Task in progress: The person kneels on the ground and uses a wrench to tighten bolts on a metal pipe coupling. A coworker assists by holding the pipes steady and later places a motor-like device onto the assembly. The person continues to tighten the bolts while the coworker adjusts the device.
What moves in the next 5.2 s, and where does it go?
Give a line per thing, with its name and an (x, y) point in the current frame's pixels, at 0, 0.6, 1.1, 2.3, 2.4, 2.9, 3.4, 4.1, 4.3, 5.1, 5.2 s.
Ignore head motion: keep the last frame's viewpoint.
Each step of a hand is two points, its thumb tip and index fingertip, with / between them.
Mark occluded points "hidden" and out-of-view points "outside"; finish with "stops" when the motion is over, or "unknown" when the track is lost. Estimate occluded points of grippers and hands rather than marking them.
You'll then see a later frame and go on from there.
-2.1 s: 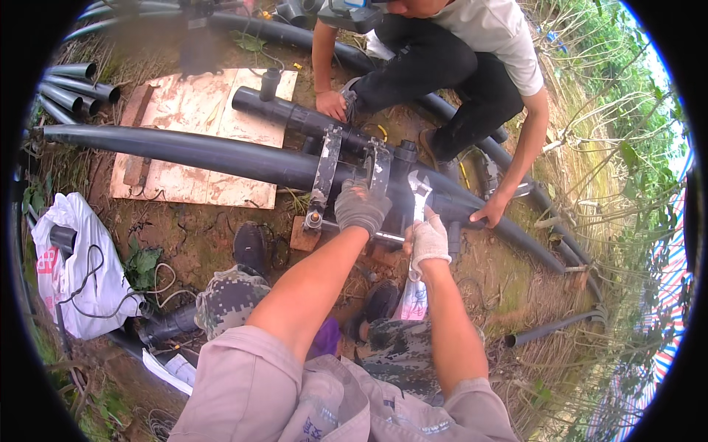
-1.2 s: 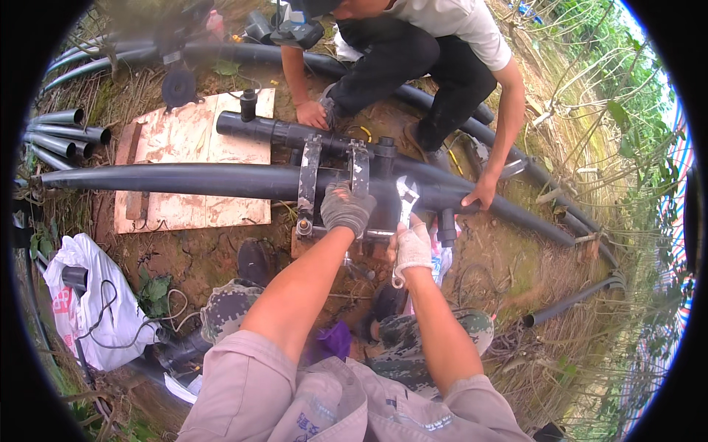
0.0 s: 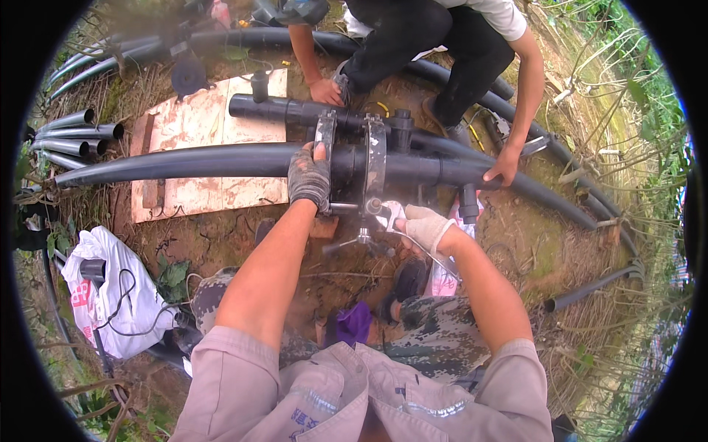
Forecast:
silver adjustable wrench: (418, 240) (394, 252) (394, 257) (362, 271) (390, 261) (413, 246) (411, 240) (384, 263) (409, 244) (389, 260) (407, 249)
left hand: (322, 145)/(315, 146) (322, 145)/(318, 150) (318, 143)/(312, 146) (334, 149)/(318, 144) stops
right hand: (397, 224)/(397, 227) (384, 223)/(384, 227) (386, 227)/(384, 231) (373, 237)/(368, 244) (387, 231)/(385, 236) (392, 220)/(391, 225) (389, 220)/(389, 224) (386, 227)/(380, 233) (392, 217)/(390, 222) (384, 225)/(381, 233) (388, 219)/(388, 226)

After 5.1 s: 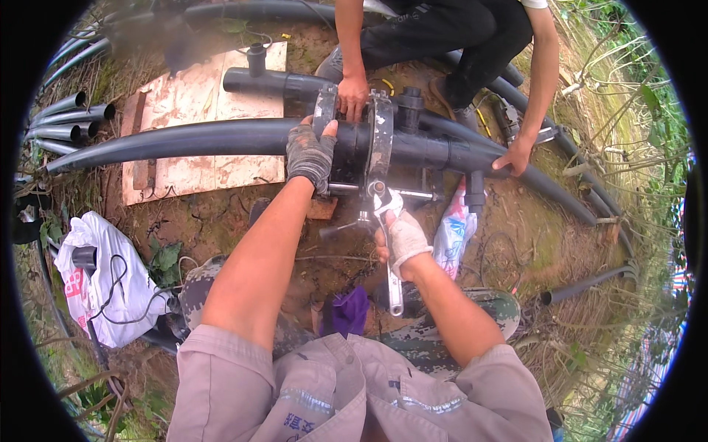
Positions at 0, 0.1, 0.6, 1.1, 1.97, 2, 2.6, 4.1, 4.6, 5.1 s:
silver adjustable wrench: (392, 249) (411, 238) (414, 223) (403, 236) (406, 237) (406, 238) (394, 250) (422, 224) (416, 230) (393, 244)
right hand: (388, 211)/(384, 219) (392, 205)/(392, 212) (388, 195)/(390, 205) (391, 209)/(386, 221) (394, 208)/(390, 223) (392, 209)/(387, 222) (391, 220)/(380, 232) (405, 208)/(405, 223) (399, 215)/(395, 223) (382, 227)/(379, 229)

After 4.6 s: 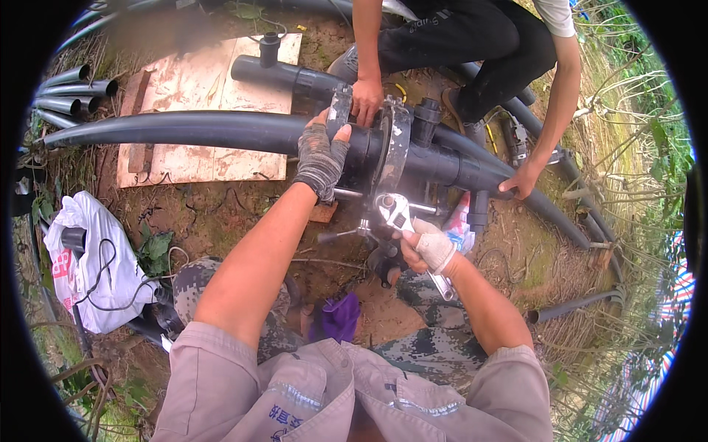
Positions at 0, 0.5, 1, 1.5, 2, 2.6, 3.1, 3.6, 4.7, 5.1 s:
silver adjustable wrench: (418, 244) (394, 257) (379, 265) (417, 243) (397, 255) (370, 259) (339, 265) (325, 249) (360, 250) (296, 236)
left hand: (347, 128)/(330, 107) (348, 126)/(331, 108) (347, 124)/(327, 105) (349, 127)/(330, 108) (350, 125)/(333, 108) (349, 128)/(331, 111) (352, 124)/(332, 103) (350, 120)/(334, 89) (346, 122)/(339, 94) (348, 121)/(342, 92)
right hand: (403, 228)/(397, 235) (384, 238)/(380, 239) (383, 235)/(371, 240) (405, 230)/(399, 237) (388, 236)/(384, 239) (372, 231)/(367, 237) (339, 242)/(331, 246) (321, 224)/(313, 234) (344, 233)/(342, 246) (300, 214)/(291, 222)

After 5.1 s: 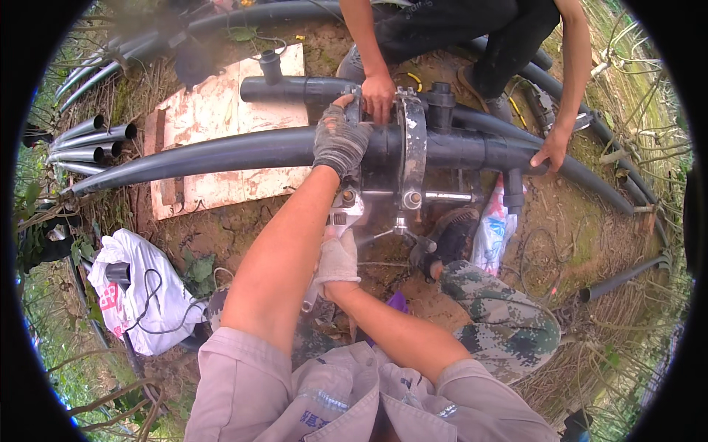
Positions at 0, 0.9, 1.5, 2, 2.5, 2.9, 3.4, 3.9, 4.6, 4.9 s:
silver adjustable wrench: (330, 245) (346, 258) (399, 237) (340, 239) (397, 248) (355, 261) (375, 241) (408, 226) (350, 247) (403, 228)
left hand: (363, 123)/(351, 94) (364, 124)/(352, 95) (369, 124)/(355, 97) (368, 125)/(355, 97) (369, 124)/(355, 97) (372, 121)/(357, 98) (383, 120)/(370, 99) (379, 118)/(363, 95) (373, 122)/(357, 97) (369, 120)/(354, 95)
right hand: (330, 224)/(323, 232) (340, 231)/(335, 241) (376, 224)/(380, 235) (334, 221)/(326, 230) (378, 235)/(377, 245) (349, 239)/(344, 246) (349, 228)/(339, 225) (382, 213)/(390, 224) (340, 232)/(339, 240) (379, 225)/(392, 225)

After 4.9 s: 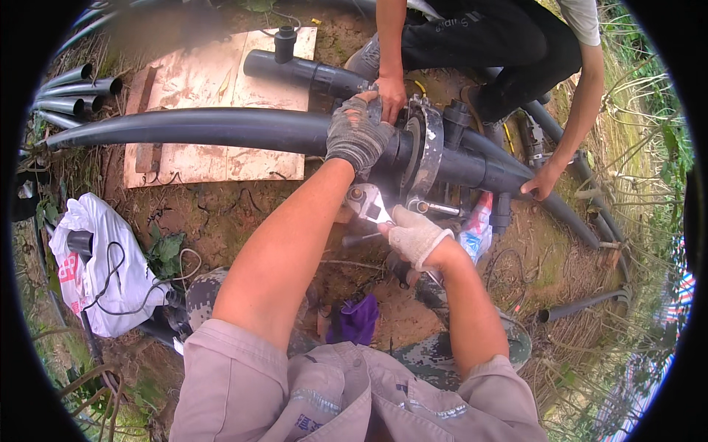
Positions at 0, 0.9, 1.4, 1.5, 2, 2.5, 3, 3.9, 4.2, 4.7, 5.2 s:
silver adjustable wrench: (396, 233) (382, 246) (373, 280) (355, 286) (349, 286) stops
three-spoke metal crank handle of the pipe clamp: (371, 235) (371, 235) (371, 235) (371, 235) (385, 232) (386, 228) (381, 230) (379, 233) (376, 236) (376, 237) (383, 234)
left hand: (382, 121)/(372, 92) (383, 124)/(375, 93) (386, 115)/(373, 88) (381, 117)/(362, 88) (370, 168)/(350, 134) (367, 168)/(340, 134) (360, 168)/(335, 134) (377, 232)/(358, 247) (374, 235)/(356, 240) (370, 245)/(360, 244) (381, 236)/(361, 238)
right hand: (377, 227)/(387, 229) (369, 229)/(367, 240) (359, 276)/(365, 278) (349, 286)/(354, 284) (413, 256)/(410, 247) (409, 245)/(406, 241) (400, 244)/(406, 242) (403, 247)/(404, 244) (394, 248)/(400, 244) stops

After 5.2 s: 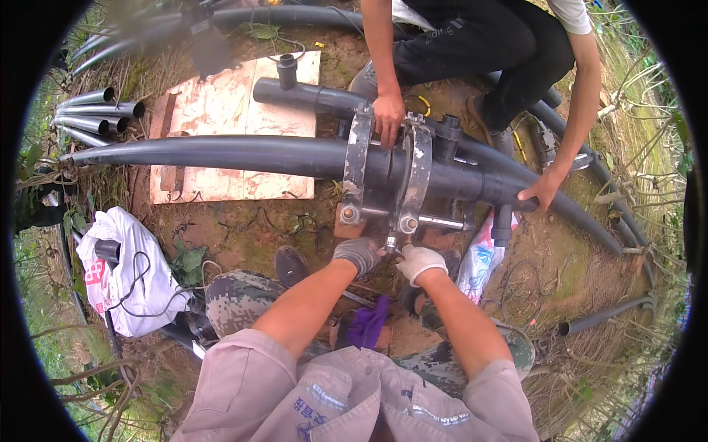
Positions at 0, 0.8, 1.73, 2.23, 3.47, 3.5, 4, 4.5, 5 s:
silver adjustable wrench: (358, 298) (358, 298) (358, 298) (358, 298) (358, 298) (358, 298) (348, 293) (346, 300) (375, 318)
left hand: (386, 251)/(369, 253) (385, 253)/(383, 262) (398, 244)/(391, 258) (387, 244)/(370, 238) (366, 179)/(372, 149) (366, 180)/(370, 150) (383, 143)/(386, 136) (372, 136)/(366, 117) (381, 134)/(374, 114)
right hand: (400, 260)/(409, 257) (399, 261)/(407, 256) (403, 256)/(411, 250) (409, 269)/(426, 248) (365, 298)/(375, 289) (366, 298)/(375, 289) (355, 302)/(360, 293) (349, 311)/(352, 300) (379, 326)/(374, 293)

